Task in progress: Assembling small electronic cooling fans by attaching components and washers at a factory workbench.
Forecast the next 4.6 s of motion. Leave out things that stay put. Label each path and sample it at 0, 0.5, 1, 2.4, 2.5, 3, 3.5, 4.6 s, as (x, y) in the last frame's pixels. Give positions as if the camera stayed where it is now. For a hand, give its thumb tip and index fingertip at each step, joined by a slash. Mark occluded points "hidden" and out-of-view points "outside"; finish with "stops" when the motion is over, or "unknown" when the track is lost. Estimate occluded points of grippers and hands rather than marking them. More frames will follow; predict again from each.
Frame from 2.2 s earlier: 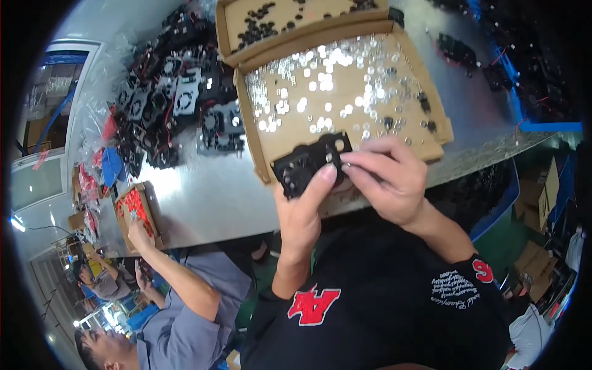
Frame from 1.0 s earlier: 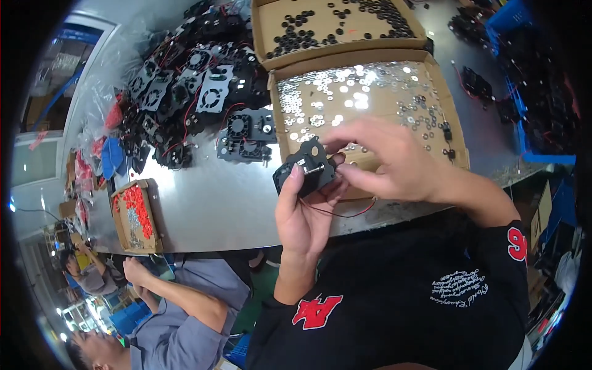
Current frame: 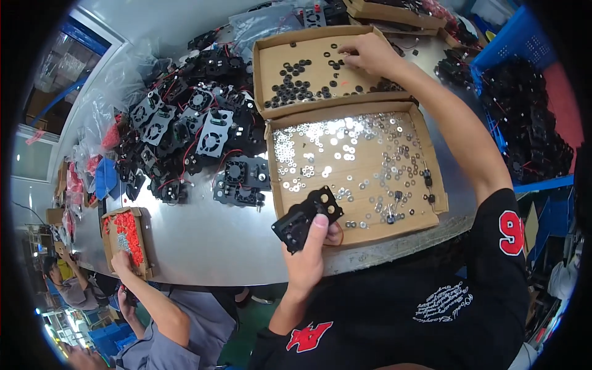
black cooling fan on mounting plate: (306, 219) (296, 222) (315, 230) (312, 231) (314, 230) (330, 235) (332, 231) (314, 227)
small black switch with metal shaft: (346, 54) (343, 64) (358, 223) (371, 212) (368, 211) (358, 236) (359, 233) (340, 231)
black plastic washer: (340, 61) (333, 65) (353, 218) (368, 213) (365, 213) hidden hidden hidden
left hand: (322, 214)/(328, 207) (315, 216)/(324, 206) (352, 221)/(352, 210) (316, 231)/(338, 213) (312, 230)/(338, 210) (332, 241)/(357, 222) (336, 232)/(354, 213) (313, 228)/(330, 210)
right hand: (348, 57)/(343, 49) (346, 72)/(358, 71) (367, 225)/(365, 214) (374, 221)/(372, 204) (370, 219)/(367, 202) (370, 230)/(358, 220) (366, 249)/(363, 219) (371, 138)/(363, 127)

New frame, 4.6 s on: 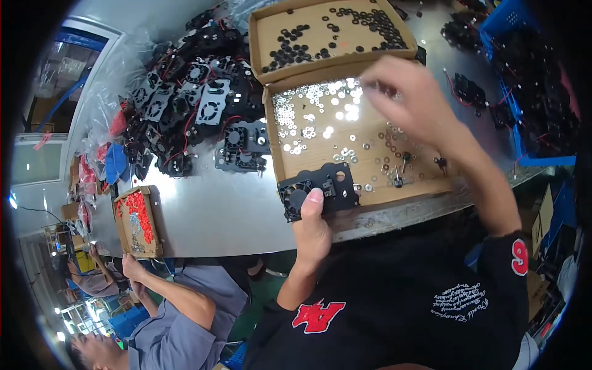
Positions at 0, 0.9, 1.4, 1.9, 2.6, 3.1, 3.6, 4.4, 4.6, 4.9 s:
black cooling fan on mounting plate: (317, 189) (318, 205) (323, 210) (325, 210) (335, 198) (339, 204) (340, 199) (325, 198) (324, 203) (333, 203)
small black switch with metal shaft: (345, 193) (345, 204) (352, 209) (353, 207) (364, 196) (373, 201) (372, 196) (353, 197) (352, 200) (362, 201)
black plastic washer: hidden hidden hidden (376, 26) (387, 180) (373, 200) (371, 195) (352, 197) (351, 200) (362, 201)
silver metal washer: hidden hidden hidden hidden hidden hidden hidden (385, 89) (379, 96) (388, 144)
left hand: (316, 190)/(335, 171) (333, 202)/(339, 186) (343, 207)/(348, 192) (345, 208)/(350, 194) (352, 194)/(361, 176) (358, 200)/(366, 185) (359, 195)/(368, 181) (331, 201)/(342, 181) (331, 205)/(341, 184) (342, 202)/(358, 187)
right hand: (376, 93)/(367, 82) (322, 32)/(313, 26) (322, 25)/(315, 22) (381, 25)/(378, 19) (398, 181)/(382, 169) (385, 206)/(374, 191) (387, 197)/(379, 179) (395, 97)/(397, 90) (391, 102)/(388, 96) (393, 142)/(382, 136)

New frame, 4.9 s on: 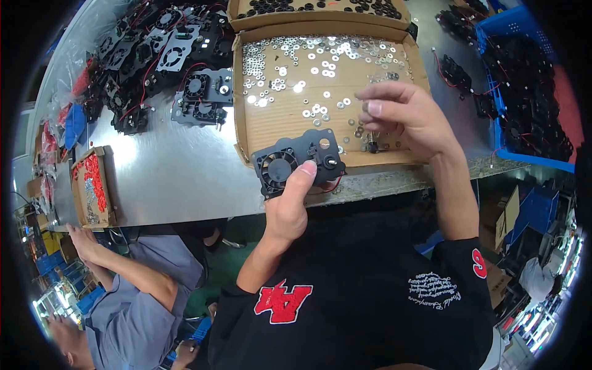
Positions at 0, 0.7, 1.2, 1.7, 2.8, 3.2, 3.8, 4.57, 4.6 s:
black cooling fan on mounting plate: (298, 163) (304, 162) (306, 160) (289, 169) (282, 172) (266, 167) (293, 160) (303, 165) (303, 164)
small black switch with metal shaft: (331, 163) (338, 162) (340, 158) (323, 169) (314, 169) (296, 166) (326, 160) (337, 161) (337, 159)
black plastic washer: (330, 163) (337, 161) (339, 159) (322, 169) (314, 170) (294, 167) (325, 161) (336, 160) (335, 159)
silver metal washer: (364, 105) (342, 160) (340, 158) (323, 169) (314, 168) (295, 166) (325, 160) (336, 160) (336, 158)
small silver nut: hidden hidden hidden hidden hidden hidden (343, 140) (340, 160) (340, 157)
left hand: (308, 162)/(327, 148) (320, 160)/(334, 149) (319, 159)/(334, 147) (302, 173)/(317, 151) (292, 173)/(305, 150) (271, 169)/(287, 152) (305, 160)/(320, 144) (324, 165)/(331, 152) (324, 165)/(330, 153)
right hand: (371, 103)/(358, 97) (358, 166)/(352, 157) (364, 167)/(358, 146) (315, 54)/(318, 46) (321, 63)/(323, 57) (316, 64)/(320, 62) (358, 143)/(345, 131) (350, 165)/(343, 162) (350, 164)/(342, 162)

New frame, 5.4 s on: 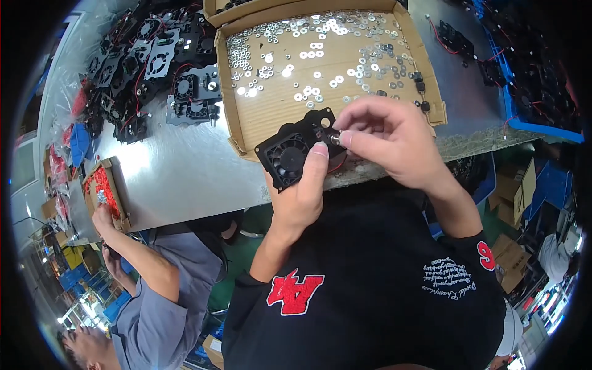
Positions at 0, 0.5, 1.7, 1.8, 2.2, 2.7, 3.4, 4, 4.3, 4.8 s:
black cooling fan on mounting plate: (298, 148) (297, 148) (288, 157) (287, 152) (287, 137) (278, 131) (281, 142) (280, 145) (295, 156) (307, 168)
left hand: (324, 147)/(327, 136) (322, 145)/(322, 134) (309, 158)/(304, 140) (313, 154)/(309, 135) (307, 138)/(307, 123) (305, 137)/(298, 118) (304, 143)/(295, 126) (305, 148)/(302, 128) (323, 158)/(302, 133) (335, 167)/(328, 144)
right hand: (347, 137)/(341, 129) (349, 143)/(350, 129) (337, 161)/(350, 146) (342, 160)/(349, 144) (343, 153)/(349, 142) (340, 141)/(348, 131) (334, 157)/(341, 145) (338, 151)/(348, 144) (340, 166)/(354, 157) (357, 167)/(370, 156)

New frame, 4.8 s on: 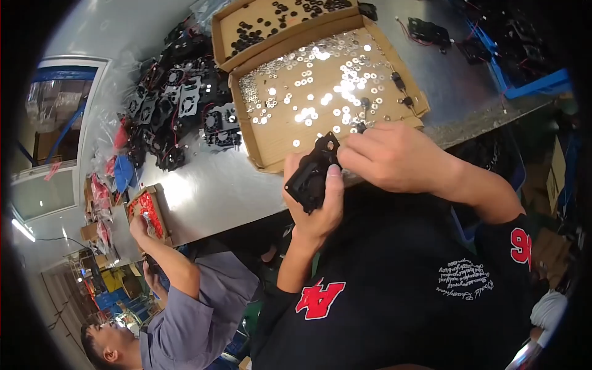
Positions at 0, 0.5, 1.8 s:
black cooling fan on mounting plate: (313, 173) (313, 168) (281, 156)
left hand: (336, 170)/(328, 151) (334, 166)/(327, 154) (262, 151)/(291, 138)
right hand: (355, 167)/(362, 154) (358, 167)/(361, 151) (365, 137)/(362, 127)

